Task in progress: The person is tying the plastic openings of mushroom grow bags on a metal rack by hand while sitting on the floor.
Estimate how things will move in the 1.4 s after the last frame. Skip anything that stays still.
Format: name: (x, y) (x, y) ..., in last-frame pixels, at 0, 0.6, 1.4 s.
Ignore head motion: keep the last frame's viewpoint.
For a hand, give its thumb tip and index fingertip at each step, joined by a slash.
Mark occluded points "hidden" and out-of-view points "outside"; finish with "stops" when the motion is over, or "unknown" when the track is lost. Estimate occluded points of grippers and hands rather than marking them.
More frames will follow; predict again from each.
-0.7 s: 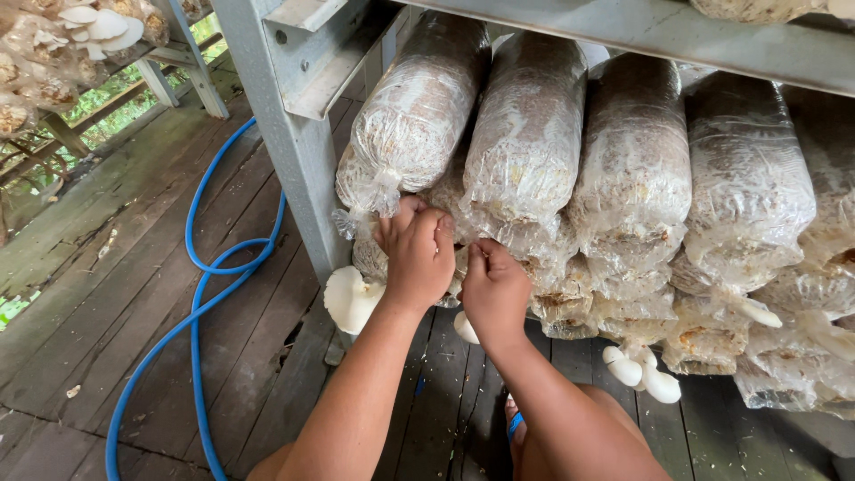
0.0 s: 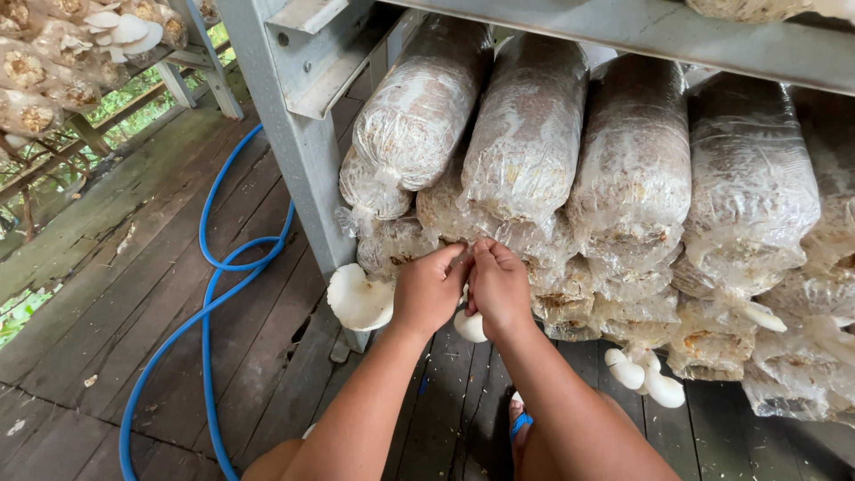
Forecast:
plastic opening of mushroom grow bag: (461, 237) (461, 232) (448, 225)
left hand: (467, 258)/(475, 251) (459, 243)/(455, 236) (441, 223)/(435, 222)
right hand: (483, 246)/(466, 246) (483, 242)/(480, 244) (464, 242)/(465, 224)

